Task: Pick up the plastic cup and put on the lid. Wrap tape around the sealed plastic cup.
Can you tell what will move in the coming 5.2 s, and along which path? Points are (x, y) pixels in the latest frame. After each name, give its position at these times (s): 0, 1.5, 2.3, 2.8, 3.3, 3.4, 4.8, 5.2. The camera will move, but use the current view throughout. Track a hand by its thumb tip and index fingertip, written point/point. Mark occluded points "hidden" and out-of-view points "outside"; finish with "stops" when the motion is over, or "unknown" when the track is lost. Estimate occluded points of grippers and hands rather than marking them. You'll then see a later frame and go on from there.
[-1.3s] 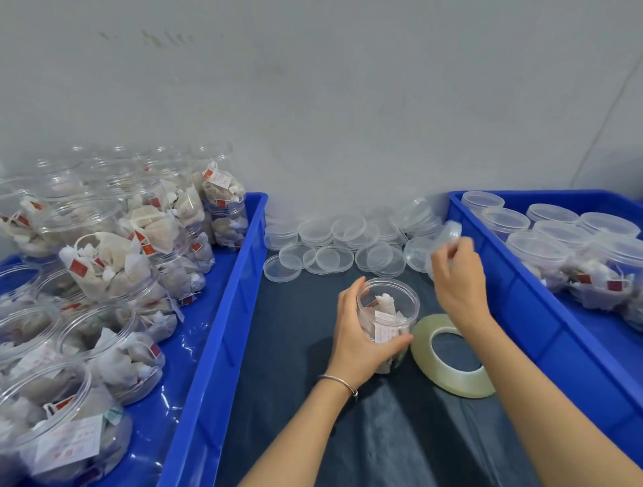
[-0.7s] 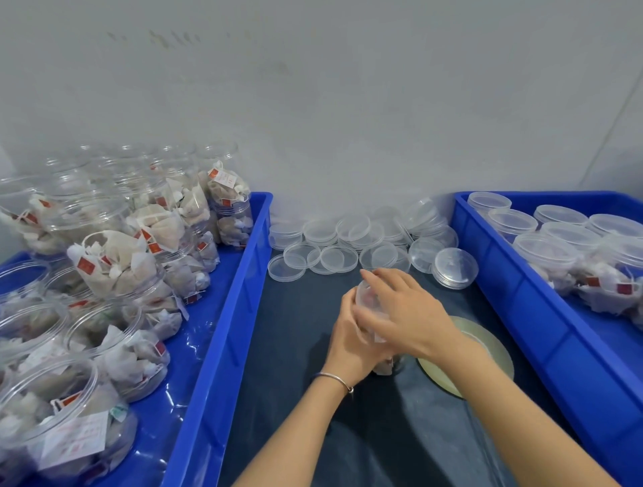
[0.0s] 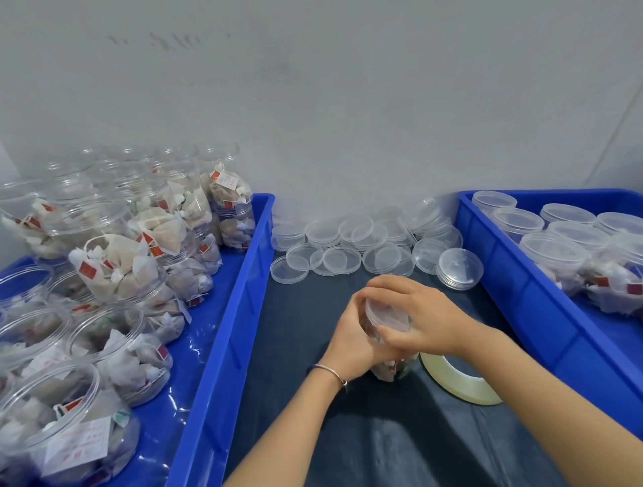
clear plastic cup of tea bags: (392, 343) (389, 329) stops
roll of clear tape: (468, 363) (470, 355) (462, 341) (445, 332) (447, 328) (445, 330) (470, 357) (533, 325)
left hand: (409, 355)/(382, 300) (404, 314)/(372, 270) (448, 326)/(445, 299) (435, 317)/(436, 320) (443, 327)/(446, 320) (441, 322)/(443, 323) (442, 286)/(442, 292) (383, 327)/(389, 335)
right hand: (374, 328)/(358, 295) (438, 366)/(455, 365) (450, 356)/(439, 285) (442, 360)/(424, 295) (442, 354)/(433, 295) (439, 353)/(429, 299) (456, 347)/(448, 286) (470, 344)/(462, 286)

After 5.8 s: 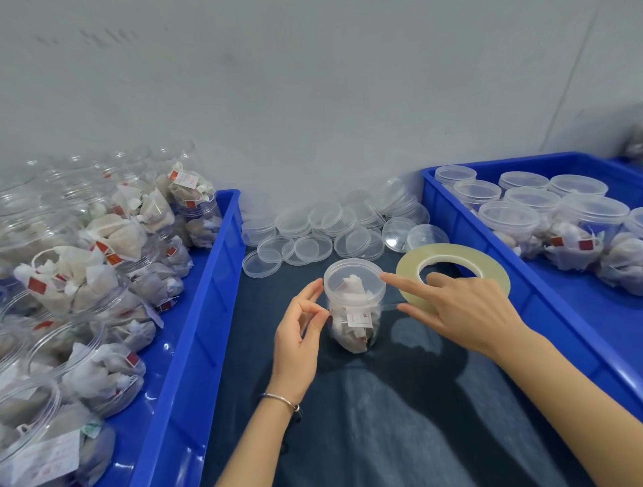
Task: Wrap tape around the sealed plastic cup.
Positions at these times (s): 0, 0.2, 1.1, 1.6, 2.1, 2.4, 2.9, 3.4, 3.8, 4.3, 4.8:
clear plastic cup of tea bags: (355, 309) (355, 309) (355, 309) (355, 309) (356, 304) (355, 303) (357, 297) (353, 307) (358, 321) (364, 328) (359, 318)
clear plastic lid: (355, 279) (355, 279) (355, 279) (355, 279) (356, 273) (355, 274) (356, 268) (353, 278) (358, 293) (365, 301) (357, 293)
roll of clear tape: (452, 275) (451, 274) (445, 282) (440, 280) (435, 271) (434, 272) (430, 279) (456, 263) (434, 246) (392, 255) (402, 261)
left hand: (324, 314)/(327, 321) (325, 311)/(327, 317) (322, 315)/(320, 325) (318, 302)/(318, 309) (327, 288)/(327, 271) (323, 294)/(328, 269) (388, 303)/(339, 263) (372, 323)/(336, 271) (369, 346)/(345, 286) (366, 351)/(356, 283) (397, 345)/(351, 284)
right hand: (401, 305)/(388, 278) (401, 303)/(386, 277) (408, 309)/(387, 271) (402, 300)/(374, 269) (381, 288)/(372, 262) (381, 287)/(371, 261) (391, 302)/(387, 253) (463, 284)/(476, 285) (423, 267)/(436, 262) (382, 273)/(394, 268) (393, 283)/(408, 287)

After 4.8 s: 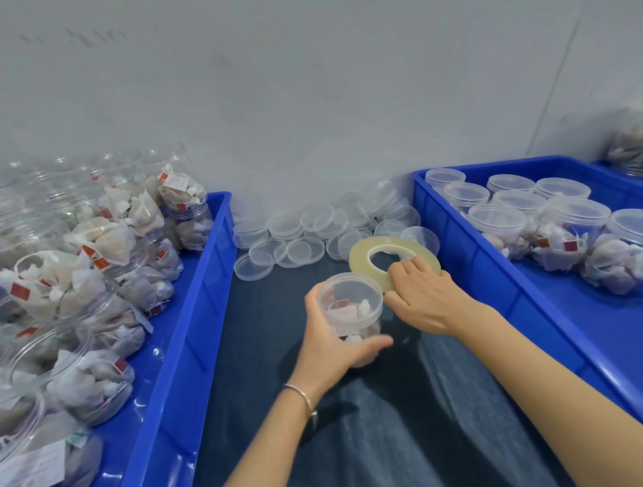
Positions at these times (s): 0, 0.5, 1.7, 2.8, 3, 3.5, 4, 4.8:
clear plastic cup of tea bags: (352, 321) (342, 323) (347, 330) (341, 321) (342, 320) (338, 314) (338, 308) (311, 290)
clear plastic lid: (350, 296) (339, 298) (346, 301) (344, 283) (344, 283) (337, 280) (337, 273) (307, 255)
roll of clear tape: (394, 263) (430, 266) (380, 268) (398, 270) (399, 270) (396, 269) (409, 269) (423, 261)
left hand: (389, 347)/(343, 286) (359, 338)/(332, 286) (336, 334)/(331, 287) (359, 309)/(365, 267) (371, 300)/(372, 278) (365, 280)/(358, 272) (363, 276)/(356, 269) (330, 260)/(328, 256)
right hand: (385, 285)/(399, 289) (437, 285)/(438, 278) (366, 279)/(383, 280) (385, 284)/(399, 289) (382, 285)/(395, 282) (371, 281)/(388, 280) (369, 275)/(391, 278) (378, 279)/(400, 278)

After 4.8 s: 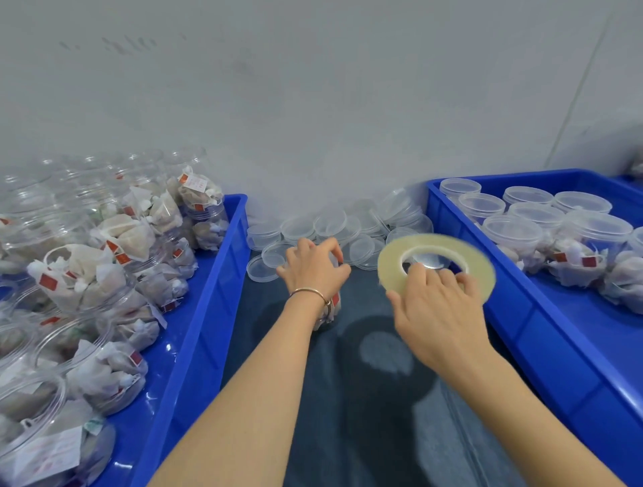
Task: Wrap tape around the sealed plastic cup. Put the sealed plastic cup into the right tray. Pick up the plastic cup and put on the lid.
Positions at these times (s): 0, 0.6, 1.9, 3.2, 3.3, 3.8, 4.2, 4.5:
clear plastic cup of tea bags: (321, 293) (400, 269) (533, 263) stops
clear plastic lid: (320, 259) (387, 244) (566, 239) stops
roll of clear tape: (436, 269) (392, 328) stops
clear plastic cup of tea bags: (69, 262) (69, 262) (69, 262) (50, 250) (51, 248) (193, 223) (303, 305) (325, 308)
left hand: (342, 265)/(340, 261) (416, 244)/(413, 234) (374, 282)/(387, 280) (101, 239)/(58, 213) (103, 244)/(79, 222) (213, 236)/(206, 217) (320, 306)/(312, 296) (353, 322)/(312, 268)
right hand: (390, 285)/(412, 286) (378, 288)/(409, 229) (454, 253)/(451, 222) (156, 322)/(175, 273) (155, 323)/(174, 274) (179, 295)/(237, 238) (280, 352)/(307, 306) (312, 349)/(332, 306)

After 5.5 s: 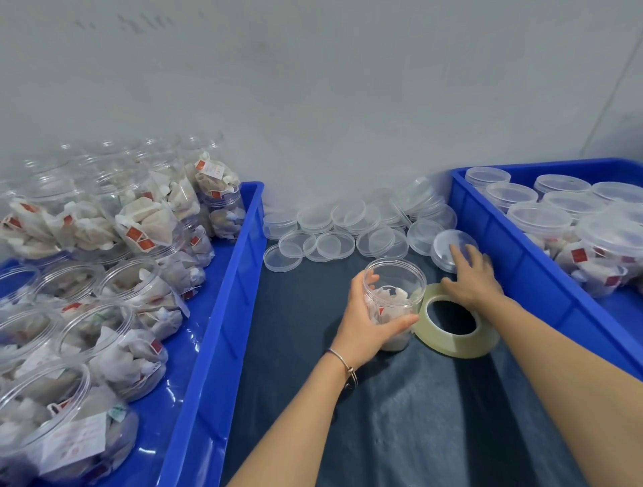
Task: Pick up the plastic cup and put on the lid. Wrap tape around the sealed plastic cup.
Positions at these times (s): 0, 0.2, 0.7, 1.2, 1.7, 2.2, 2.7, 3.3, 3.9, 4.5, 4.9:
roll of clear tape: (454, 320) (454, 320) (454, 320) (454, 320) (454, 320) (454, 320) (454, 320) (454, 320) (454, 320) (486, 313) (483, 300)
clear plastic cup of tea bags: (393, 306) (393, 305) (393, 304) (393, 304) (394, 305) (392, 309) (393, 314) (395, 322) (395, 320) (429, 326) (429, 326)
clear plastic lid: (453, 248) (452, 247) (448, 249) (447, 244) (459, 226) (393, 275) (393, 284) (395, 285) (395, 291) (429, 295) (429, 295)
clear plastic lid: hidden hidden hidden hidden (440, 267) (360, 283) stops
left hand: (412, 321)/(376, 272) (411, 321)/(376, 272) (413, 322)/(377, 273) (411, 322)/(376, 274) (412, 324)/(379, 274) (406, 324)/(386, 279) (400, 333)/(388, 288) (404, 337)/(390, 290) (419, 340)/(379, 283) (419, 294)/(416, 270) (468, 310)/(442, 274)
right hand: (442, 281)/(454, 249) (442, 279)/(451, 270) (424, 269)/(439, 233) (433, 250)/(439, 226) (452, 228)/(452, 216) (382, 289)/(367, 256) (383, 309)/(363, 273) (367, 301)/(375, 285) (429, 289)/(435, 262) (475, 312)/(490, 315) (497, 311)/(489, 305)

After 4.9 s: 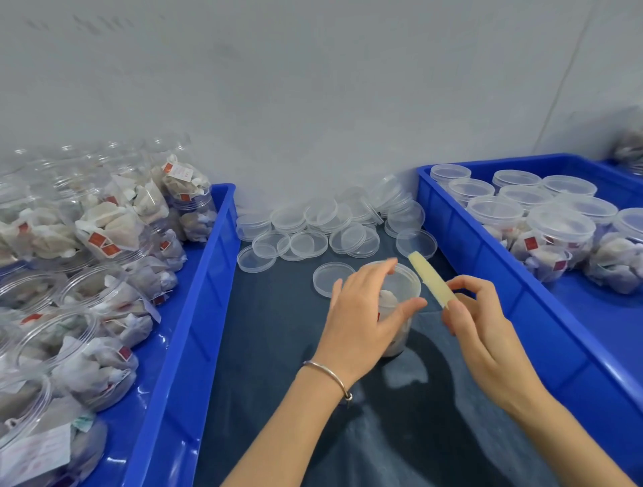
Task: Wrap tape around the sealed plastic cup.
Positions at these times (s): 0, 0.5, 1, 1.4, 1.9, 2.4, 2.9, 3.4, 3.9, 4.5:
roll of clear tape: (438, 287) (424, 294) (498, 297) (477, 289) (468, 297) (465, 306) (465, 307) (464, 310) (439, 323) (463, 308)
clear plastic cup of tea bags: (390, 311) (390, 311) (390, 311) (390, 311) (390, 311) (390, 311) (377, 305) (376, 304) (372, 302) (352, 311)
clear plastic lid: (390, 283) (390, 283) (390, 283) (390, 283) (390, 283) (390, 283) (380, 278) (379, 278) (374, 276) (353, 281)
left hand: (425, 297)/(403, 265) (400, 289)/(401, 285) (357, 304)/(362, 312) (349, 317)/(354, 327) (348, 307)/(354, 319) (348, 302)/(354, 309) (353, 296)/(345, 292) (400, 331)/(358, 283) (402, 316)/(358, 265) (376, 327)/(340, 272)
right hand: (449, 296)/(443, 291) (415, 312)/(419, 285) (449, 311)/(436, 273) (425, 309)/(411, 276) (418, 310)/(406, 281) (408, 316)/(399, 287) (408, 308)/(393, 276) (403, 305)/(391, 265) (397, 316)/(417, 303) (463, 302)/(488, 325)

